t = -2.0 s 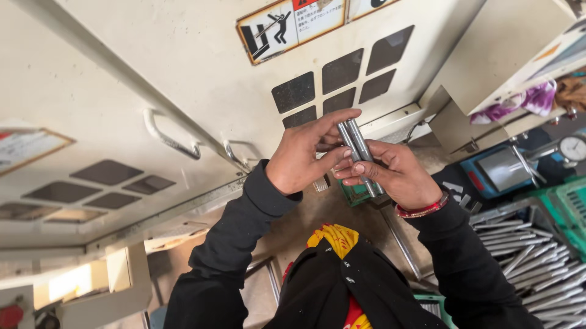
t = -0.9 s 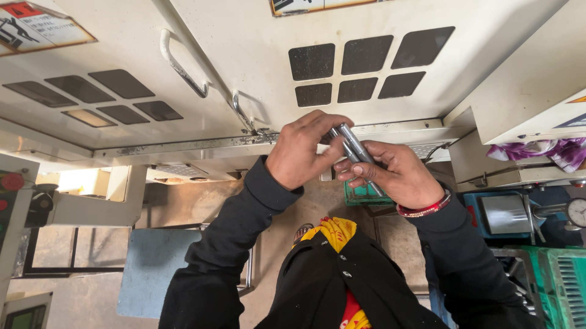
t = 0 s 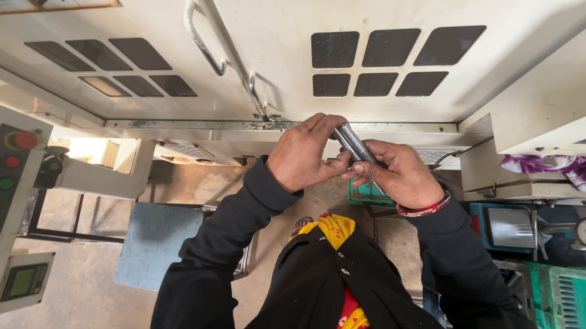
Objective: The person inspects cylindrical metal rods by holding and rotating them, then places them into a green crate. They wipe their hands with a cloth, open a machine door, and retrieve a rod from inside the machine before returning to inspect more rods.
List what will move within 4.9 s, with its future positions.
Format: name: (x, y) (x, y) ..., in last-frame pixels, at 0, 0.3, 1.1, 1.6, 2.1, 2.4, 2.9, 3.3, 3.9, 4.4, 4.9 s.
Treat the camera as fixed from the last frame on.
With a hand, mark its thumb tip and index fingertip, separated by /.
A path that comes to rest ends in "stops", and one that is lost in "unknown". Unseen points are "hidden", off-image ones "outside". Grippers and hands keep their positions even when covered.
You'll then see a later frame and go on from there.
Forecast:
cylindrical steel rod: (356, 159) (351, 161) (352, 161) (317, 162) (264, 174) (241, 178) (216, 186) (238, 178) (258, 178) (254, 183) (249, 183)
cylindrical steel rod: (363, 156) (357, 158) (358, 157) (326, 159) (272, 171) (250, 175) (234, 184) (250, 180) (278, 165) (273, 157) (262, 159)
left hand: (346, 153)/(343, 122) (338, 155)/(333, 123) (331, 147)/(331, 123) (303, 161)/(294, 124) (238, 171)/(230, 141) (237, 189)/(220, 155) (217, 184)/(211, 171) (240, 185)/(237, 169) (246, 167)/(262, 163) (250, 188)/(261, 169) (248, 188)/(257, 170)
right hand: (356, 166)/(345, 158) (349, 167)/(338, 157) (351, 165)/(340, 159) (322, 168)/(308, 158) (276, 180)/(264, 168) (252, 191)/(247, 141) (235, 199)/(228, 127) (248, 195)/(247, 127) (269, 173)/(267, 160) (259, 167)/(260, 162) (252, 173)/(252, 166)

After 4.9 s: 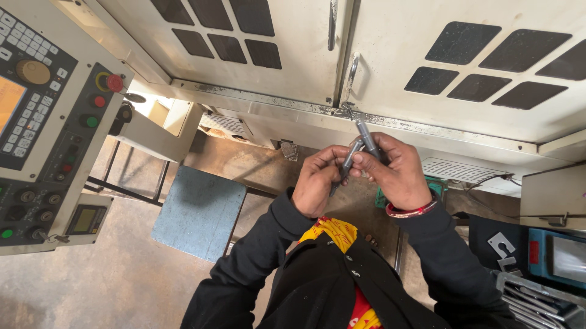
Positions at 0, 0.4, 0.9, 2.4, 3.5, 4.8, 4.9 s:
cylindrical steel rod: (346, 166) (350, 157) (352, 162) (310, 146) (331, 173) (321, 168) (324, 171)
cylindrical steel rod: (370, 144) (383, 141) (368, 139) (347, 164) (353, 149) (331, 157) (334, 161)
left hand: (340, 171)/(354, 154) (343, 171)/(349, 151) (345, 173)/(347, 160) (324, 138)/(339, 133) (339, 160)/(348, 150) (327, 155)/(343, 139) (326, 151)/(350, 145)
right hand: (358, 156)/(355, 150) (361, 161)/(366, 127) (349, 155)/(355, 125) (349, 170)/(344, 146) (351, 158)/(357, 136) (379, 134)/(398, 105) (368, 137)/(377, 106)

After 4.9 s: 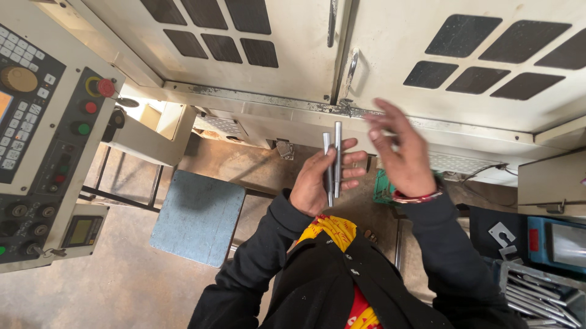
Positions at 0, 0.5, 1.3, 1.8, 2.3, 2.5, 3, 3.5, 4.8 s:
cylindrical steel rod: (328, 169) (337, 173) (337, 159) (344, 160) (345, 165) (344, 165) (353, 157) (383, 161) (376, 138)
cylindrical steel rod: (338, 159) (345, 172) (348, 163) (355, 161) (354, 164) (357, 165) (375, 162) (407, 164) (410, 145)
left hand: (330, 149)/(353, 141) (329, 148)/(356, 152) (333, 147)/(345, 137) (333, 157)/(336, 154) (325, 148)/(335, 138) (329, 146)/(342, 140) (343, 160)/(341, 127) (372, 161)/(380, 144) (328, 103)/(327, 113)
right hand: (373, 133)/(381, 101) (346, 153)/(342, 131) (347, 174)/(337, 177) (353, 174)/(341, 177) (353, 177)/(342, 179) (352, 174)/(338, 170) (364, 174)/(362, 162) (391, 176)/(396, 164) (392, 154)/(395, 140)

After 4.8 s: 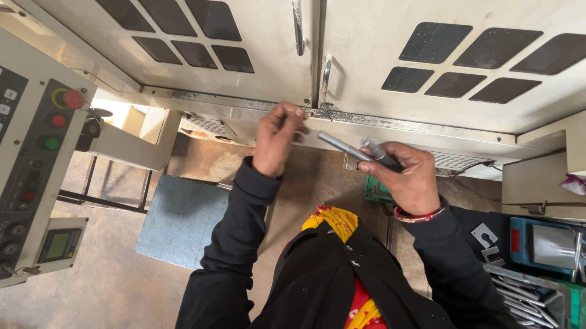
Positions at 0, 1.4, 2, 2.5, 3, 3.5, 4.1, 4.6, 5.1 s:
cylindrical steel rod: (348, 149) (348, 177) (508, 264) (505, 290) outside hidden hidden hidden hidden
cylindrical steel rod: (382, 156) (355, 178) (518, 269) (514, 293) outside hidden hidden hidden hidden
purple and white cloth: (574, 186) (574, 186) (574, 186) (574, 186) (574, 186) (574, 186) (574, 186) (574, 186) outside
left hand: (299, 114)/(299, 123) (346, 159)/(352, 152) (402, 188)/(413, 181) (472, 245)/(477, 247) (488, 268)/(486, 269) (500, 277)/(500, 277) (498, 277)/(500, 277) (535, 267)/(540, 266) outside
right hand: (364, 166)/(368, 152) (351, 180)/(342, 185) (502, 268)/(492, 273) (510, 295)/(497, 300) outside outside outside outside outside

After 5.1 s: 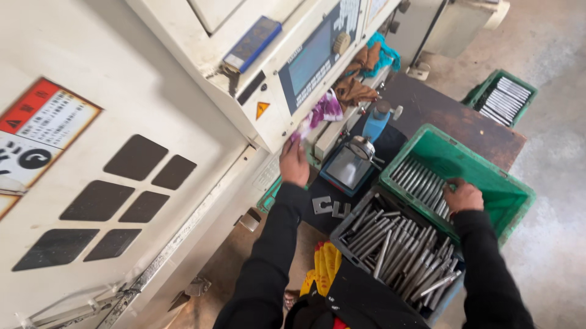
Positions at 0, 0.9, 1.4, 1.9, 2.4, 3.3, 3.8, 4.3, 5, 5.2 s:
purple and white cloth: (317, 117) (283, 239) (332, 172) (321, 182) (307, 189) outside outside outside outside outside
left hand: (303, 141)/(300, 128) (263, 251)/(281, 234) (258, 270)/(285, 256) (269, 258)/(291, 247) (264, 273)/(283, 260) outside/(233, 325) outside outside outside outside
right hand: (440, 180)/(447, 174) (266, 242)/(267, 215) (338, 164)/(341, 152) (329, 168)/(331, 155) (313, 187)/(314, 165) outside outside outside outside outside

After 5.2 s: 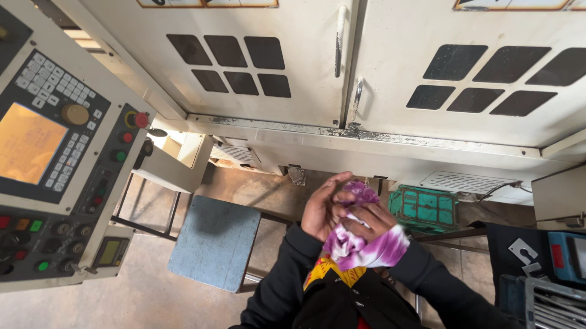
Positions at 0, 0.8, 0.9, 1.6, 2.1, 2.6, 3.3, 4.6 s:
purple and white cloth: (364, 236) (285, 222) (260, 222) (222, 247) stops
left hand: (330, 185)/(346, 177) (285, 225)/(258, 203) (266, 228)/(239, 209) (289, 236)/(286, 227) (295, 255)/(296, 248) (318, 268)/(318, 262) (314, 270)/(314, 264) (311, 266)/(312, 262)
right hand: (342, 246)/(341, 217) (383, 235)/(389, 210) (400, 237)/(406, 216) (524, 278)/(550, 277) (546, 298)/(581, 302) (557, 316)/outside (567, 314)/outside unknown

